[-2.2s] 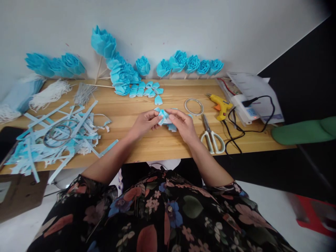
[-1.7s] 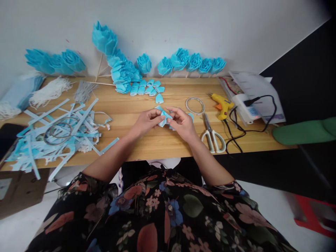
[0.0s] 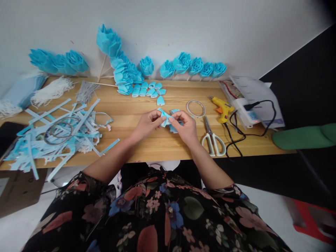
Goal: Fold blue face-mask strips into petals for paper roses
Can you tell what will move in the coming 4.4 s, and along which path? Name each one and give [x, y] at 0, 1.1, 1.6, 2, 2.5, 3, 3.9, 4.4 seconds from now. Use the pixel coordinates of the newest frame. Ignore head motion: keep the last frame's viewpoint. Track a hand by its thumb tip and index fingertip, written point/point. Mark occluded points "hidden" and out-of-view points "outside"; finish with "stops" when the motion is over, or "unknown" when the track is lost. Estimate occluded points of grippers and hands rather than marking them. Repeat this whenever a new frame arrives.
left hand: [168, 118]/[162, 121] [168, 117]/[162, 120] [169, 119]/[164, 120] [166, 119]/[165, 113] [165, 119]/[163, 120] [166, 120]/[162, 119] [168, 119]/[161, 120] [167, 115]/[162, 115]
right hand: [169, 118]/[170, 120] [170, 118]/[168, 117] [169, 118]/[166, 114] [170, 118]/[167, 113] [170, 118]/[167, 113] [168, 119]/[167, 119] stops

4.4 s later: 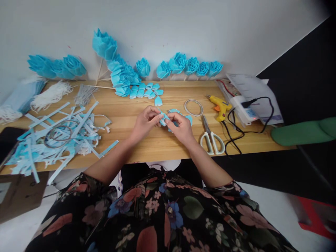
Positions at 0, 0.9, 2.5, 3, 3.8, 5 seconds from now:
left hand: [164, 115]/[159, 115] [160, 111]/[159, 117] [166, 123]/[162, 125] [164, 120]/[159, 122] [165, 119]/[159, 121] [166, 124]/[161, 129]
right hand: [165, 120]/[165, 121] [165, 122]/[163, 118] [165, 120]/[162, 114] [180, 111]/[174, 108] [208, 121]/[207, 121] [174, 124]/[169, 123]

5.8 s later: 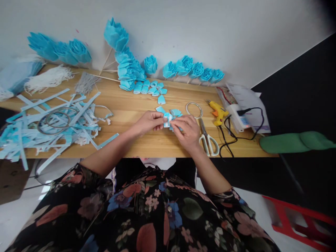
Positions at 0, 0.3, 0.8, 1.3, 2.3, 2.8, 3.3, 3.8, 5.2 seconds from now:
folded blue face-mask petal: [167, 120] [166, 119] [168, 120] [166, 112] [167, 113] [166, 110] [166, 112] [164, 112] [165, 117]
left hand: [169, 120]/[163, 125] [167, 118]/[162, 124] [169, 121]/[162, 125] [168, 115]/[162, 118] [167, 117]/[161, 119] [165, 111]/[162, 113] [166, 116]/[160, 118] [164, 115]/[159, 117] [163, 115]/[160, 119]
right hand: [173, 124]/[168, 124] [172, 125]/[165, 123] [170, 121]/[168, 108] [167, 112]/[165, 101] [179, 101]/[171, 101] [168, 110]/[167, 102] [164, 116]/[162, 104] [168, 113]/[164, 102] [167, 114]/[163, 105]

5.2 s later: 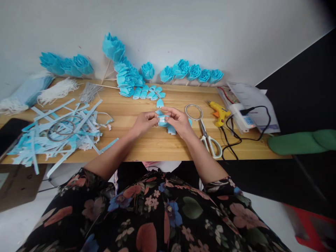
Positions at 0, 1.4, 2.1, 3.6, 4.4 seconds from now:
folded blue face-mask petal: [163, 120] [161, 112] [163, 112] [174, 95] [170, 91]
left hand: [160, 119]/[158, 123] [161, 115]/[155, 118] [162, 118]/[156, 120] [154, 108]/[155, 115] [154, 106]/[154, 115]
right hand: [164, 118]/[160, 109] [166, 114]/[164, 105] [167, 113]/[165, 105] [177, 94]/[174, 90] [188, 94]/[182, 89]

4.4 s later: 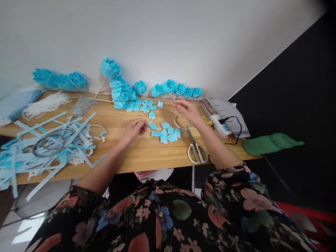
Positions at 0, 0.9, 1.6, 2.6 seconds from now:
left hand: [147, 118]/[147, 126] [180, 183]/[174, 188] [181, 180]/[173, 186] [122, 164]/[123, 166]
right hand: [176, 107]/[171, 103] [153, 208]/[139, 205] [154, 210]/[141, 209] [189, 164]/[187, 154]

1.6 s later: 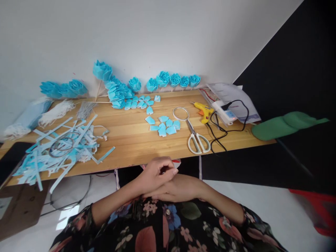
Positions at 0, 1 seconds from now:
left hand: [177, 169]/[170, 176] [121, 158]/[123, 161]
right hand: [154, 199]/[143, 198] [188, 155]/[186, 144]

